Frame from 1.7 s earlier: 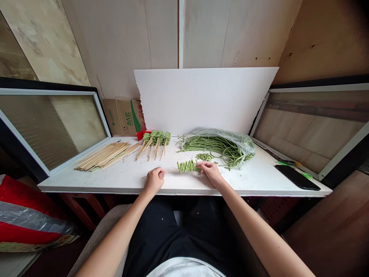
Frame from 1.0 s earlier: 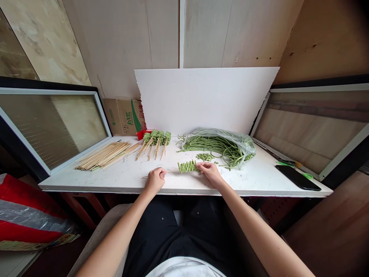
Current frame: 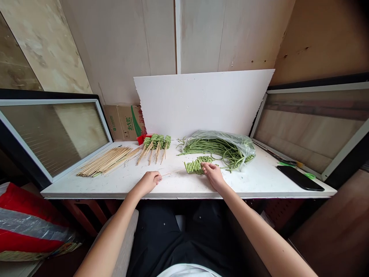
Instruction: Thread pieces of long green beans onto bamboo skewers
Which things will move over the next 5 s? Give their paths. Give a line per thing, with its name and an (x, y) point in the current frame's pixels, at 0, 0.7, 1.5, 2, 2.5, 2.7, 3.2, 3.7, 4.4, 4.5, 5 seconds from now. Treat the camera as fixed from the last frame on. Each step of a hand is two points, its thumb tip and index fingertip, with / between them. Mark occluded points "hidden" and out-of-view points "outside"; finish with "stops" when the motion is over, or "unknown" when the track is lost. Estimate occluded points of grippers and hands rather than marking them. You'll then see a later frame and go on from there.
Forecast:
bamboo skewer full of green bean pieces: (188, 168) (177, 155) (149, 145) (142, 142) (145, 144) stops
left hand: (160, 176)/(161, 181) (159, 174)/(161, 176) (147, 157)/(149, 157) (137, 148)/(137, 150) unknown

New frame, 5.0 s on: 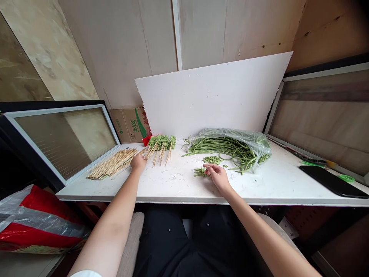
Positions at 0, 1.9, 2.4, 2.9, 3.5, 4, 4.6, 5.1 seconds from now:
right hand: (206, 165)/(203, 166) (205, 166)/(204, 165) (205, 166)/(203, 165) (205, 165)/(203, 165) (204, 167)/(202, 166) (204, 166)/(203, 165) (204, 167)/(203, 166) (213, 164)/(211, 162)

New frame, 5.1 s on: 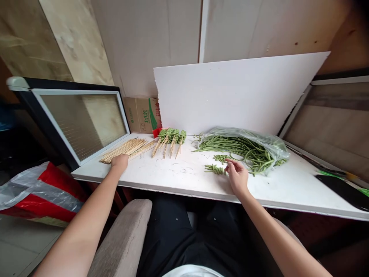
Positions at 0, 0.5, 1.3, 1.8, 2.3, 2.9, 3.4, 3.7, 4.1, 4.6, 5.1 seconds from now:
thin bamboo skewer: hidden hidden (176, 162) (187, 169) (191, 168) (191, 172) stops
short green bean piece: hidden hidden (228, 171) (225, 163) (218, 163) (215, 166) stops
right hand: (229, 162)/(225, 160) (230, 164)/(228, 165) (229, 172)/(228, 173) (228, 164)/(224, 162) (220, 167)/(218, 164) (218, 167)/(214, 165) (217, 167)/(213, 166) stops

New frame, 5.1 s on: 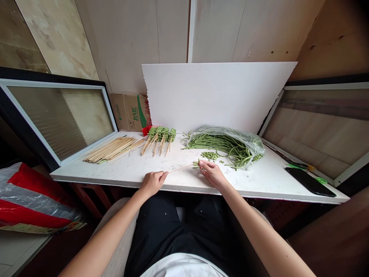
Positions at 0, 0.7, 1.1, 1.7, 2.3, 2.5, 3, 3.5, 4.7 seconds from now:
short green bean piece: (199, 162) (204, 161) (204, 161) (203, 161) (204, 161) (203, 160) (205, 161) (197, 162) (188, 162)
left hand: (167, 173)/(161, 182) (166, 173)/(166, 174) (166, 174)/(166, 176) (165, 174)/(168, 177) (160, 177)/(168, 177) (163, 171)/(167, 173) (165, 172)/(168, 175) (161, 178)/(169, 177) (170, 173)/(171, 176)

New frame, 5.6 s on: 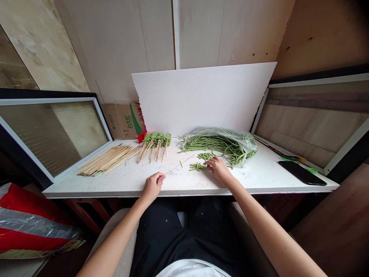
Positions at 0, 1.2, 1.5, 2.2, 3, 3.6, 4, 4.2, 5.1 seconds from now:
short green bean piece: (205, 164) (201, 161) (200, 161) stops
right hand: (208, 166)/(203, 165) (202, 161)/(200, 161) (202, 162)/(199, 161) (201, 162)/(199, 161) (201, 163)/(199, 161) (200, 165)/(201, 163) (201, 163)/(200, 164) (201, 162)/(200, 164) (199, 161)/(198, 163)

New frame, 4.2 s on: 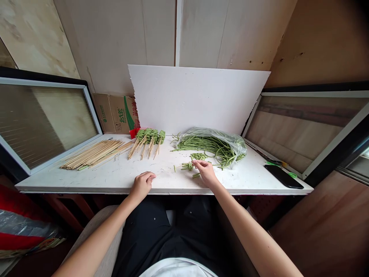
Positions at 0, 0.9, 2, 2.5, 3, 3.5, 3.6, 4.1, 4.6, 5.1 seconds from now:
short green bean piece: (192, 160) (191, 159) (190, 160) (181, 164) (179, 166) (179, 166) (179, 165) (179, 167) (177, 162) (177, 165)
right hand: (193, 161)/(192, 164) (191, 160)/(190, 162) (191, 160)/(190, 162) (182, 165)/(182, 169) (178, 168)/(179, 171) (179, 169)/(180, 171) (178, 169)/(180, 171) (177, 172)/(179, 172) (194, 173)/(196, 171) (195, 177)/(194, 175)

